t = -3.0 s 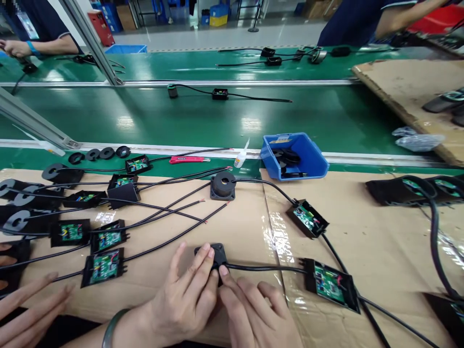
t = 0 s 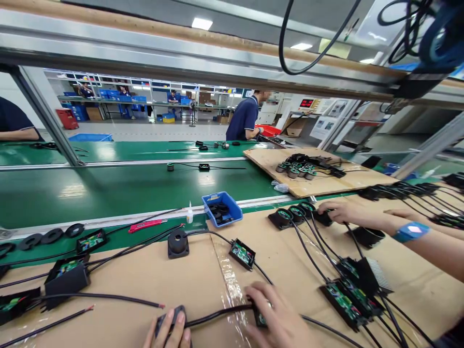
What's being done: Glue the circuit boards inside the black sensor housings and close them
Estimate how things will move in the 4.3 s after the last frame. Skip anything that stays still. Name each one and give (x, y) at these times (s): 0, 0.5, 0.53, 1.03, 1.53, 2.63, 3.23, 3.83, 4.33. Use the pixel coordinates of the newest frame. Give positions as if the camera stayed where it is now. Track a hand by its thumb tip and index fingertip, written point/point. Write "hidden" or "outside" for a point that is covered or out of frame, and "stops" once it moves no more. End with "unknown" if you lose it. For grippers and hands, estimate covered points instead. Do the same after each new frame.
black sensor housing with cable and circuit box: (171, 327) (174, 330) (174, 328) (179, 268) (178, 263) (176, 271) stops
black sensor housing with cable and circuit box: (281, 218) (281, 218) (281, 218) (281, 218) (278, 218) (182, 341) outside (168, 347) outside
small white glue bottle: (190, 214) (190, 214) (190, 214) (190, 214) (190, 214) (190, 214) (190, 216) (222, 312) (239, 340)

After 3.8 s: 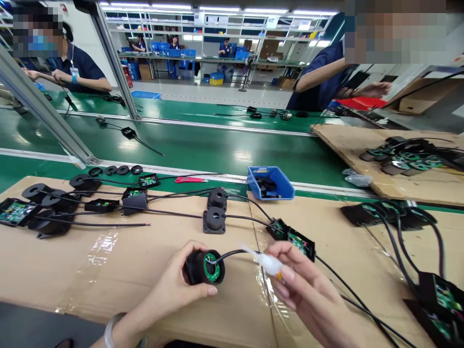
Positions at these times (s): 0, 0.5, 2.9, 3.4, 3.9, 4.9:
black sensor housing with cable and circuit box: (205, 268) (205, 280) (220, 296) (220, 296) (219, 296) (197, 264)
small white glue bottle: (268, 263) (280, 289) hidden hidden hidden (230, 178)
left hand: (217, 290)/(209, 253) (212, 304)/(207, 264) (244, 343)/(226, 288) (243, 342)/(226, 291) (238, 338)/(224, 286) (194, 275)/(197, 247)
right hand: (281, 261)/(268, 255) (282, 288)/(272, 279) unknown

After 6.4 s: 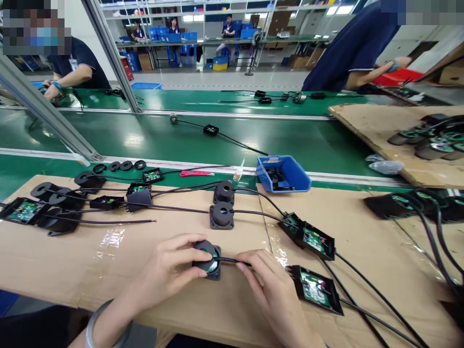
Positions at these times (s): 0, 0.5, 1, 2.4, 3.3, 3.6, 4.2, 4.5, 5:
black sensor housing with cable and circuit box: (208, 262) (208, 262) (207, 262) (212, 264) (216, 283) (217, 287) (222, 284) (215, 277) (214, 282)
round black housing cap: (205, 255) (207, 256) (206, 255) (210, 259) (216, 283) (217, 287) (223, 285) (218, 280) (217, 280)
left hand: (203, 267)/(212, 258) (207, 273)/(215, 265) (211, 272)/(216, 266) (223, 278)/(217, 270) (218, 272)/(223, 246) (223, 269)/(233, 261) (223, 264)/(232, 263) (208, 244)/(223, 248) (231, 301)/(232, 265)
right hand: (242, 262)/(237, 263) (245, 265)/(236, 268) (249, 264)/(236, 265) (240, 283)/(229, 271) (227, 285)/(219, 255) (227, 287)/(219, 258) (221, 282)/(211, 261) (222, 277)/(210, 261) (221, 279)/(210, 279)

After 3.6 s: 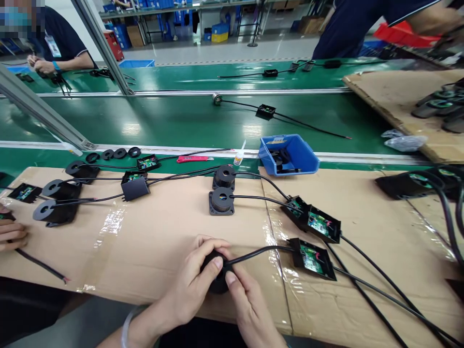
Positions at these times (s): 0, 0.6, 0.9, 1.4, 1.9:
black sensor housing with cable and circuit box: (216, 272) (220, 269) (213, 262) (212, 267) (213, 269)
left hand: (221, 256)/(232, 248) (221, 251)/(231, 249) (205, 231)/(222, 235) (230, 286)/(231, 251) (220, 258)/(229, 253)
right hand: (226, 273)/(217, 245) (219, 269)/(209, 248) (220, 264)/(209, 247) (219, 266)/(209, 264) (219, 266)/(216, 278)

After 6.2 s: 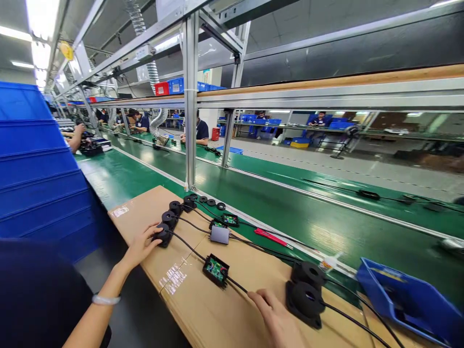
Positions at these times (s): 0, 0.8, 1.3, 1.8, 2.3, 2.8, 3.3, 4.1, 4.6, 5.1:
black sensor housing with cable and circuit box: (304, 303) (307, 298) (309, 304) (255, 270) (240, 256) (243, 252) stops
black sensor housing with cable and circuit box: (308, 277) (316, 279) (313, 279) (264, 253) (246, 241) (247, 237) stops
black sensor housing with cable and circuit box: hidden outside outside outside outside outside outside (325, 325) outside (286, 323)
left hand: (159, 238)/(162, 232) (328, 329)/(337, 273) (325, 315)/(325, 278) (263, 273)/(271, 253) (242, 253)/(250, 234) unknown
right hand: (262, 314)/(241, 296) outside unknown

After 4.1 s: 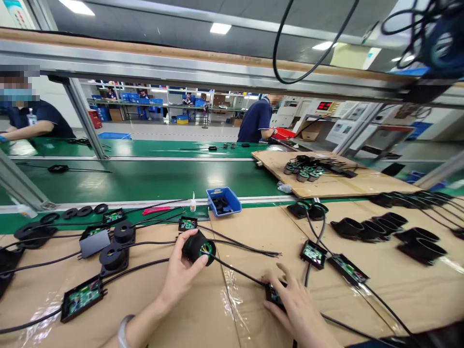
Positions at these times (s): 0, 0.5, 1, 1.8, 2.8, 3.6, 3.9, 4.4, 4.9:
black sensor housing with cable and circuit box: (199, 249) (186, 282) (175, 274) (176, 270) (185, 283) stops
small white glue bottle: (193, 204) (193, 204) (193, 204) (211, 220) (221, 265) (207, 272) stops
left hand: (208, 254)/(196, 234) (198, 268)/(198, 265) (177, 249)/(181, 255) (179, 278)/(178, 250) (176, 273)/(183, 256) (175, 271)/(182, 257) (173, 271)/(182, 257) stops
right hand: (270, 300)/(261, 285) (263, 272)/(255, 255) unknown

